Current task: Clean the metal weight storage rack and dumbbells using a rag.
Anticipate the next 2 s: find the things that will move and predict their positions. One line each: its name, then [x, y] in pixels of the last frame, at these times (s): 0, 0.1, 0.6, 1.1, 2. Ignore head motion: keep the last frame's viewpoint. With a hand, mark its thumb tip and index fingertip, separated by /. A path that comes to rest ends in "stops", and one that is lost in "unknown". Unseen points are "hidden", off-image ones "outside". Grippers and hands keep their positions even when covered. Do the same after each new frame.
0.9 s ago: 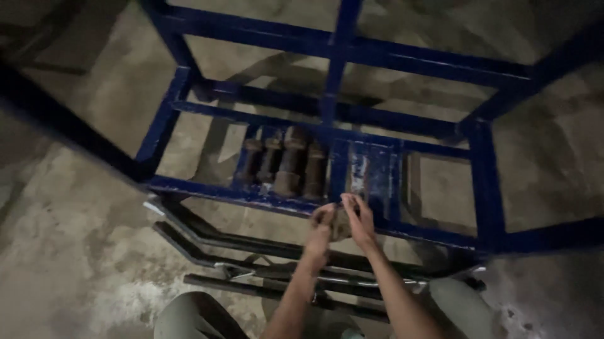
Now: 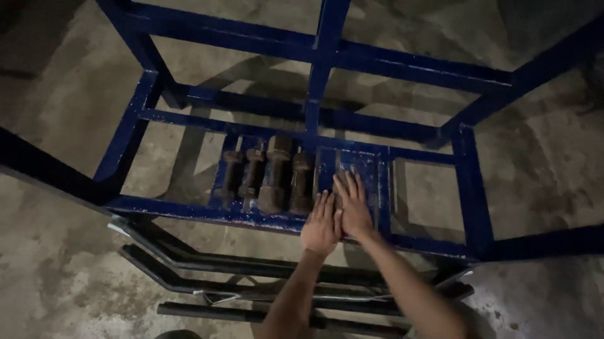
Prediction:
dirty brown rag: [343, 196] [339, 176] [312, 141] [365, 167] [340, 246]
left hand: [339, 210]/[330, 193] [340, 209]/[331, 190] [337, 208]/[332, 193] [336, 214]/[330, 196] [332, 222]/[331, 218]
right hand: [332, 201]/[336, 177] [334, 181]/[334, 159] [310, 145]/[307, 129] [365, 179]/[362, 162] [337, 226]/[343, 224]

